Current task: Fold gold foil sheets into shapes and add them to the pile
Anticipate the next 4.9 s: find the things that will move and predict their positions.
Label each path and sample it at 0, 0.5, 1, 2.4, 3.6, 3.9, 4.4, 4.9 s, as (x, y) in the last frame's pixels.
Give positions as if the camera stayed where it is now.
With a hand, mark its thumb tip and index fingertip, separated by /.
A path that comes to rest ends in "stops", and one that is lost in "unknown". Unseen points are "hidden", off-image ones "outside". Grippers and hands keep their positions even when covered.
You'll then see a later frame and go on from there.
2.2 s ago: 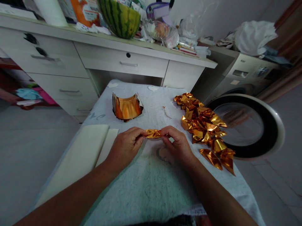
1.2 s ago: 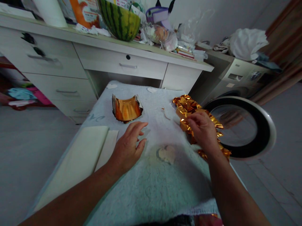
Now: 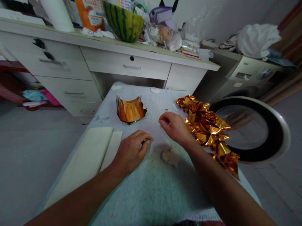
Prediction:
gold foil sheet with white back: (131, 110) (131, 110) (132, 111) (146, 127) (158, 139) (155, 137) stops
left hand: (147, 141)/(153, 141) (139, 131)/(141, 129) (140, 132)/(142, 129) (137, 127)/(132, 117) (143, 143)/(150, 136) (141, 145)/(150, 130) (148, 139)/(147, 122) (147, 137)/(147, 125)
right hand: (161, 120)/(160, 122) (141, 115)/(145, 118) (146, 114)/(145, 117) (165, 126)/(167, 130) (171, 134)/(168, 135) (162, 135)/(160, 136) (160, 133)/(161, 132) (162, 130)/(163, 134)

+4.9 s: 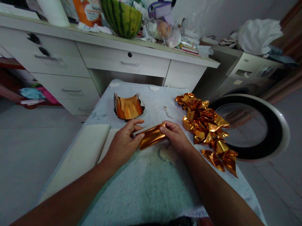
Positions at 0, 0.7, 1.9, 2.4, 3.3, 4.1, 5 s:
gold foil sheet with white back: (152, 136) (152, 137) (151, 137) (151, 141) (153, 141) (155, 141) (150, 139)
left hand: (144, 134)/(144, 122) (144, 134)/(146, 126) (143, 133)/(144, 127) (142, 136)/(144, 134) (150, 142)/(154, 142) (152, 147)/(155, 144) (149, 151)/(155, 144)
right hand: (159, 127)/(161, 132) (161, 126)/(162, 130) (159, 127)/(160, 131) (158, 130)/(159, 133) (159, 133)/(160, 127) (158, 133)/(160, 127) (158, 136)/(155, 136)

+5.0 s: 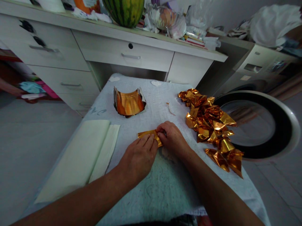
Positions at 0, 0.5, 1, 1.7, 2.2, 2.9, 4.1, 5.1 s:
gold foil sheet with white back: (152, 136) (152, 136) (151, 135) (149, 139) (149, 139) (152, 139) (144, 144) (144, 144)
left hand: (150, 148)/(157, 141) (149, 148)/(156, 139) (149, 150)/(156, 139) (143, 161)/(148, 147) (140, 165)/(143, 153) (136, 166)/(143, 153) (131, 133)/(133, 136) (135, 134)/(137, 135)
right hand: (160, 133)/(157, 133) (159, 133)/(156, 132) (160, 133)/(156, 133) (158, 137)/(155, 136) (145, 149)/(153, 136) (167, 143)/(169, 130) (145, 140)/(138, 136) (145, 140)/(138, 135)

